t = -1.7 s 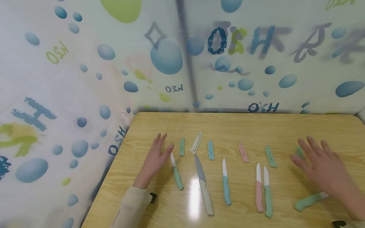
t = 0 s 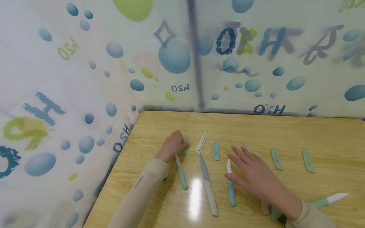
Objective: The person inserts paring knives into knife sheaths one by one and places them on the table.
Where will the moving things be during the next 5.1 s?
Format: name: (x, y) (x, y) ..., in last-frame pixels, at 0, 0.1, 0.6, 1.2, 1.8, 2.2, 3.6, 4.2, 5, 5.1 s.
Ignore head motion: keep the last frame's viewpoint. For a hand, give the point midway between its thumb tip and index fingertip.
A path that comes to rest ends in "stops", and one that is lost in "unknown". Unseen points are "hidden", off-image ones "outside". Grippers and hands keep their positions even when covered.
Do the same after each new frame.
green knife sheath: (186, 145) (183, 145) (180, 136) (162, 134) (156, 137) (157, 138) (171, 136) (190, 138) (199, 143) (199, 143)
green-handled paring knife: (181, 171) (181, 171) (180, 171) (179, 172) (178, 174) (178, 175) (215, 164) (225, 162) stops
blue-handled paring knife: (231, 184) (231, 184) (231, 184) (231, 184) (231, 184) (238, 180) (238, 189) stops
left hand: (182, 144) (181, 144) (176, 137) (160, 129) (152, 131) (152, 132) (167, 131) (186, 132) (193, 136) (194, 136)
right hand: (224, 164) (225, 164) (221, 166) (193, 173) (182, 174) (185, 179) (212, 168) (221, 167) stops

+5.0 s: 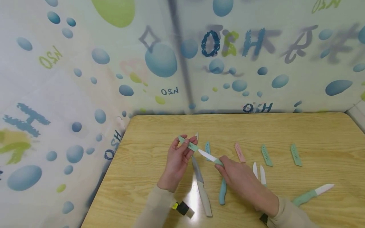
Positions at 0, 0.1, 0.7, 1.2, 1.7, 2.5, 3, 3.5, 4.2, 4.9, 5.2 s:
green knife sheath: (189, 144) (189, 144) (191, 145) (192, 145) (193, 145) (196, 147) (197, 147) (198, 148) (203, 150) stops
left hand: (184, 138) (184, 138) (187, 139) (188, 139) (190, 140) (193, 141) (193, 141) (194, 141) (200, 143) (202, 145) (202, 145)

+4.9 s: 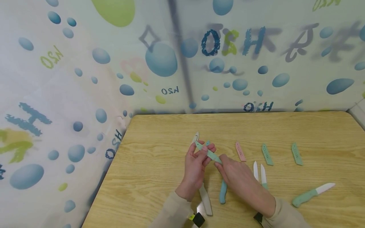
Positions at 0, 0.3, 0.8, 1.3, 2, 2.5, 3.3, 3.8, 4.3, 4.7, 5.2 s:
green knife sheath: (205, 151) (206, 151) (194, 152) (178, 151) (174, 155) (172, 159) stops
green-handled paring knife: (218, 160) (218, 160) (206, 164) (182, 167) (172, 169) stops
cream knife sheath: (195, 139) (195, 139) (195, 139) (195, 139) (195, 139) (195, 139) (195, 139) (199, 139) (190, 132) (176, 140) (169, 139)
left hand: (203, 144) (203, 145) (190, 146) (176, 146) (172, 149) (171, 148) (193, 136) (192, 139) (188, 134) (181, 133) (174, 134)
right hand: (215, 165) (214, 165) (211, 165) (218, 165) (218, 166) (220, 165) (225, 164) (225, 164) (220, 165) (207, 175) (199, 190)

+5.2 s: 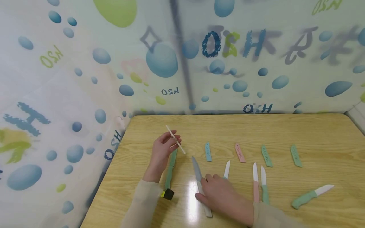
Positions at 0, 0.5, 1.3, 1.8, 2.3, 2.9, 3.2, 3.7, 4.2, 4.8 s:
cream knife sheath: (176, 139) (176, 142) (184, 142) (190, 144) (192, 145) (192, 145) (192, 145) (192, 146) (198, 147) (205, 150)
cream-handled steel knife: (200, 185) (202, 188) (227, 169) (235, 169) (237, 169) (237, 170) (237, 170) (237, 170) (235, 170) (234, 170)
left hand: (173, 135) (174, 137) (180, 137) (185, 139) (187, 140) (188, 140) (188, 140) (189, 140) (194, 142) (202, 145)
right hand: (199, 191) (204, 194) (222, 174) (231, 175) stops

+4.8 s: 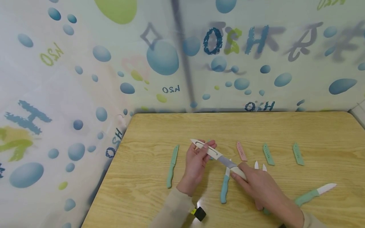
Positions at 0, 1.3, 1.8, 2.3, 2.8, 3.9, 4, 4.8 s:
cream knife sheath: (206, 148) (211, 150) (212, 151) (211, 151) (213, 152) (210, 153) (201, 151) (189, 154)
cream-handled steel knife: (235, 169) (235, 167) (235, 167) (231, 166) (232, 165) (224, 170) (210, 174) (186, 175)
left hand: (203, 143) (208, 144) (209, 145) (208, 145) (211, 146) (206, 146) (200, 145) (189, 147)
right hand: (232, 174) (228, 171) (227, 171) (225, 171) (225, 170) (222, 172) (222, 172) (232, 170)

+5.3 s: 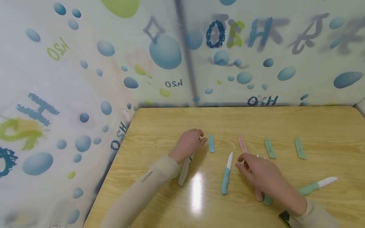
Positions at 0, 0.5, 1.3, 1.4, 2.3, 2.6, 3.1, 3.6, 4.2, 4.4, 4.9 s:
blue knife sheath: (211, 144) (210, 138) (207, 130) (205, 128) (196, 132) (199, 132) (201, 134) (205, 135) stops
blue-handled paring knife: (226, 174) (226, 174) (226, 174) (226, 172) (237, 159) (242, 153) (241, 152) (239, 152) stops
left hand: (201, 139) (212, 141) (208, 126) (206, 125) (195, 130) (199, 131) (200, 131) (202, 132) stops
right hand: (235, 163) (235, 166) (224, 178) (223, 178) (235, 161) (237, 156) (236, 157) (236, 156) (234, 147) (233, 146) (235, 151)

